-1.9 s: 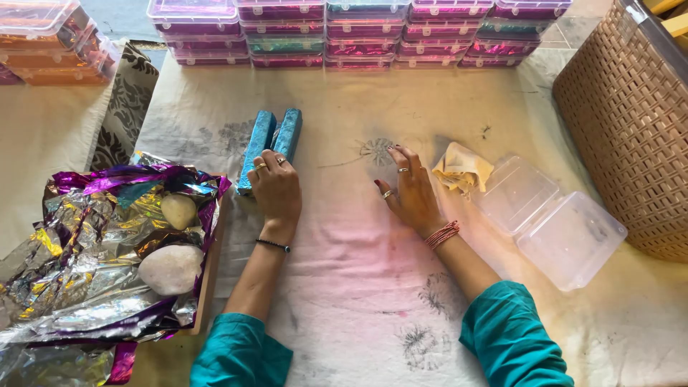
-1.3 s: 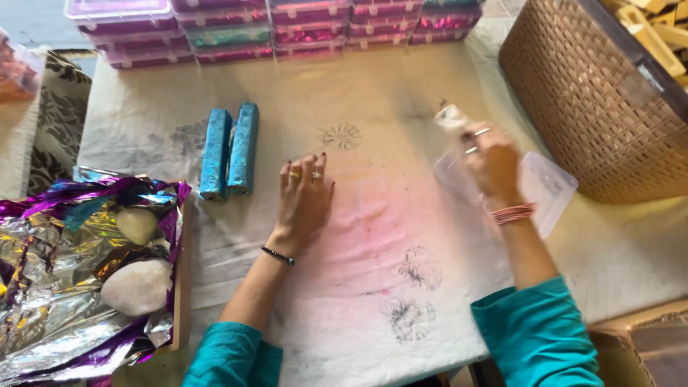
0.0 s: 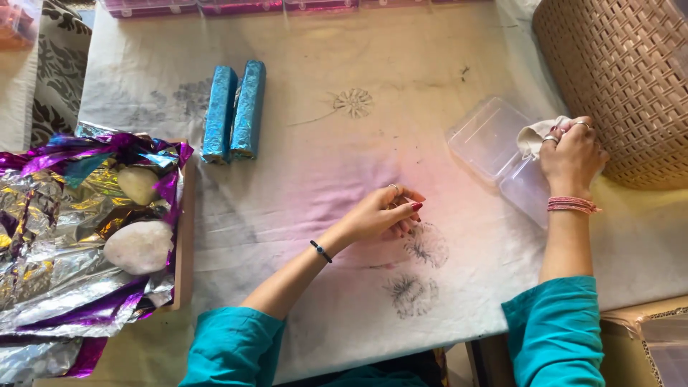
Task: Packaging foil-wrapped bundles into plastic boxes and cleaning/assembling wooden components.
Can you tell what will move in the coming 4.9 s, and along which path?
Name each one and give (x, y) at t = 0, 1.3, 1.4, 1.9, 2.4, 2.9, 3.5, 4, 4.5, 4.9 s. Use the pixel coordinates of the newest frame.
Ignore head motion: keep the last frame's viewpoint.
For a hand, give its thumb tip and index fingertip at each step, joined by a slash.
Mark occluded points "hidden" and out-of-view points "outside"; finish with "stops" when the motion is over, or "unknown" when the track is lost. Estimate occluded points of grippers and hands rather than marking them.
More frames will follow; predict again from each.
clear plastic hinged box: (511, 170) (511, 170) (511, 170) (511, 170) (469, 176) (463, 183) (364, 151) (350, 129) (347, 136) (360, 151)
cream wiping cloth: (541, 137) (539, 135) (539, 134) (540, 135) (486, 123) (504, 151) (342, 158) (324, 165) (344, 167) (337, 134)
left hand: (416, 204)/(421, 203) (413, 201)/(422, 201) (414, 201)/(422, 201) (415, 202)/(423, 202) (416, 203)/(410, 190) (434, 212)/(419, 184) (331, 142)/(346, 141) (301, 135)/(324, 125) (304, 136)/(324, 124) (317, 141)/(336, 134)
right hand: (556, 133)/(574, 126) (552, 132)/(566, 127) (553, 131)/(567, 126) (553, 131)/(568, 130) (502, 110)/(514, 105) (516, 142)/(530, 143) (352, 155)/(356, 140) (334, 200)/(327, 184) (359, 185)/(347, 180) (343, 124)/(338, 106)

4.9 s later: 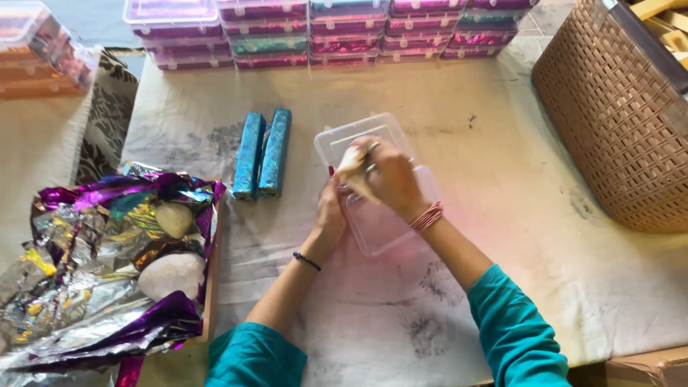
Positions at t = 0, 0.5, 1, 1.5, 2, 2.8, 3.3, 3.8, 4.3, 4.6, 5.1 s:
clear plastic hinged box: (376, 185) (388, 198) (390, 198) (370, 180) (368, 178) (365, 177) (363, 177) stops
cream wiping cloth: (356, 170) (353, 147) (371, 152) (363, 221) (391, 193) (391, 192) (389, 191) (389, 192) (394, 182) (358, 205) (374, 186)
left hand: (334, 174)/(351, 167) (344, 174)/(372, 179) (355, 181)/(369, 168) (319, 172)/(334, 155) (320, 169)/(333, 152) stops
right hand: (360, 160)/(356, 144) (367, 128)/(357, 116) (388, 145)/(382, 137) (375, 226)/(367, 225) (400, 192)/(397, 186) (397, 193)/(395, 185) (396, 194)/(394, 185) (397, 194)/(396, 185) (404, 188)/(394, 173) (357, 237)/(351, 209) (380, 210)/(372, 189)

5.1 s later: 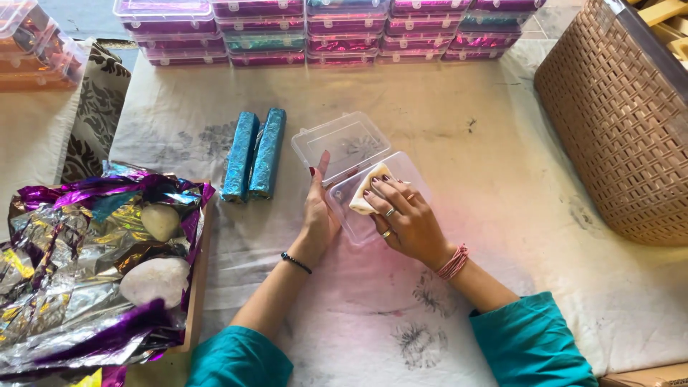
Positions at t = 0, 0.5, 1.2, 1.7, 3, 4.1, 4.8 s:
clear plastic hinged box: (359, 175) (362, 162) (368, 163) (368, 154) (356, 140) stops
cream wiping cloth: (370, 190) (353, 186) (380, 162) (358, 168) (380, 165) stops
left hand: (312, 169)/(328, 151) (323, 162)/(335, 147) (320, 153)/(345, 138) (322, 150)/(348, 137) (306, 142)/(329, 127) stops
right hand: (375, 214)/(367, 193) (362, 211)/(351, 192) (378, 189)/(378, 175) (363, 191)/(357, 163) (381, 191)/(374, 168) stops

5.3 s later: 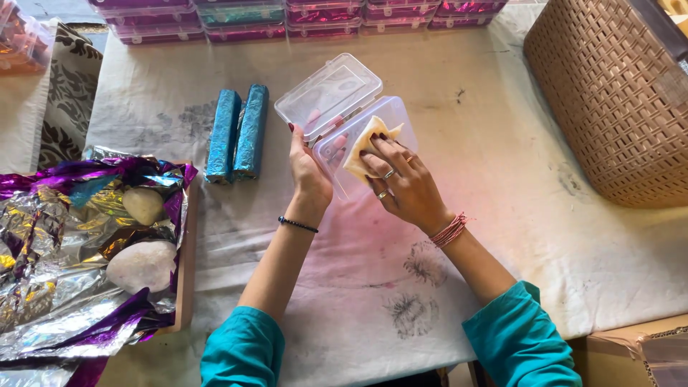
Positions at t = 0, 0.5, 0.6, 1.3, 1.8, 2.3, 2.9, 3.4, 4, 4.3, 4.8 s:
clear plastic hinged box: (346, 124) (344, 128) (346, 128) (352, 123) (356, 121) (349, 123) (356, 129) (354, 129) (355, 133) (357, 136) (374, 136)
cream wiping cloth: (370, 146) (369, 149) (371, 149) (379, 147) (364, 170) (430, 129) (397, 147) (395, 147) (390, 149) (432, 133) (375, 169)
left hand: (295, 126)/(317, 112) (294, 127)/(318, 115) (294, 126)/(319, 114) (294, 129)/(320, 113) (291, 131)/(316, 115) (284, 131)/(312, 115) (291, 134)/(321, 120) (291, 134)/(318, 123) (290, 133)/(320, 124) (294, 128)/(320, 118) (329, 131)/(350, 110)
right hand: (372, 175)/(366, 153) (372, 177)/(364, 155) (372, 178)/(365, 154) (379, 173)/(368, 160) (371, 188)/(352, 178) (431, 146)/(427, 135) (392, 169)/(391, 147) (389, 170)/(377, 159) (390, 171)/(378, 157) (446, 129)/(447, 120) (373, 194)/(360, 184)

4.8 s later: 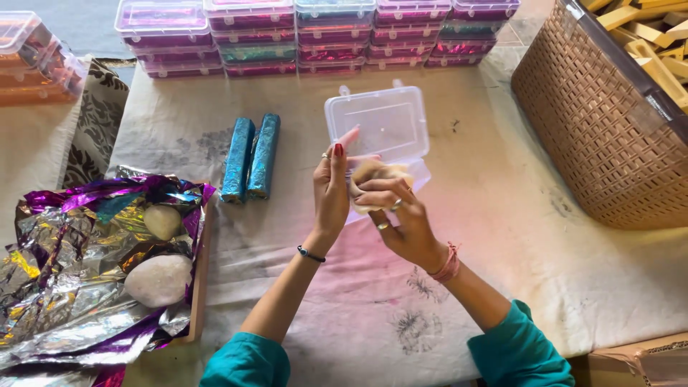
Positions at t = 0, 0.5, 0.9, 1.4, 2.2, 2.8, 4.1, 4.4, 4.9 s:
clear plastic hinged box: (378, 153) (370, 163) (341, 150) (376, 130) (354, 159) (358, 158) (358, 161) (365, 158) (364, 160)
cream wiping cloth: (378, 183) (394, 107) (400, 121) (425, 149) (366, 205) (370, 172) (376, 166) stops
left hand: (337, 148)/(356, 130) (337, 151)/(357, 136) (286, 141)/(309, 122) (309, 153)/(305, 142) (329, 164)/(349, 168) (346, 179)/(352, 173) (349, 178)/(338, 152) (341, 167)/(327, 144) (336, 163)/(329, 146)
right hand: (377, 206)/(365, 196) (380, 136)/(369, 109) (393, 156)/(383, 135) (405, 143)/(406, 149) (366, 198)/(364, 192) (362, 197)/(359, 187) (370, 193)/(370, 181) (361, 200)/(360, 182) (361, 204)/(365, 194)

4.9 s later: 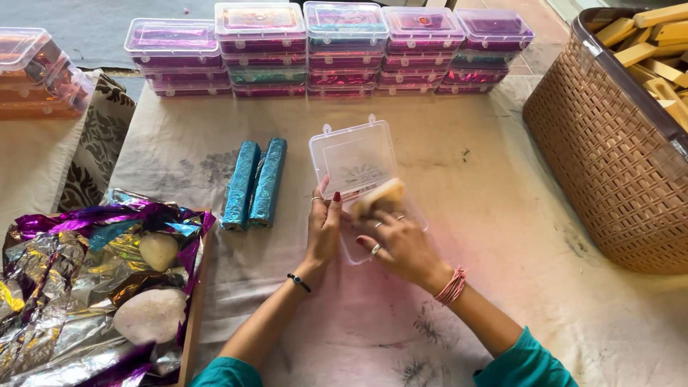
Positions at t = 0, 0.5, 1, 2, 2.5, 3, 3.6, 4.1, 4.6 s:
clear plastic hinged box: (365, 191) (364, 190) (362, 187) (373, 195) (376, 197) (385, 196) (379, 194) (373, 198) (367, 198)
cream wiping cloth: (377, 200) (385, 201) (387, 196) (388, 209) (398, 166) (354, 155) (356, 184) (488, 173) (494, 184)
left hand: (337, 195)/(330, 175) (336, 195)/(330, 177) (337, 195)/(337, 179) (344, 198)/(350, 187) (349, 199)/(344, 180) (356, 212)/(345, 175) (342, 213)/(343, 180) (345, 213)/(321, 176) (306, 180)/(286, 162)
right hand: (362, 239)/(367, 228) (359, 243)/(370, 217) (368, 228)/(374, 209) (383, 234)/(384, 208) (404, 175)/(414, 169) (358, 177)/(347, 147) (367, 199)/(352, 192) (473, 175)/(475, 162) (388, 197)/(399, 171)

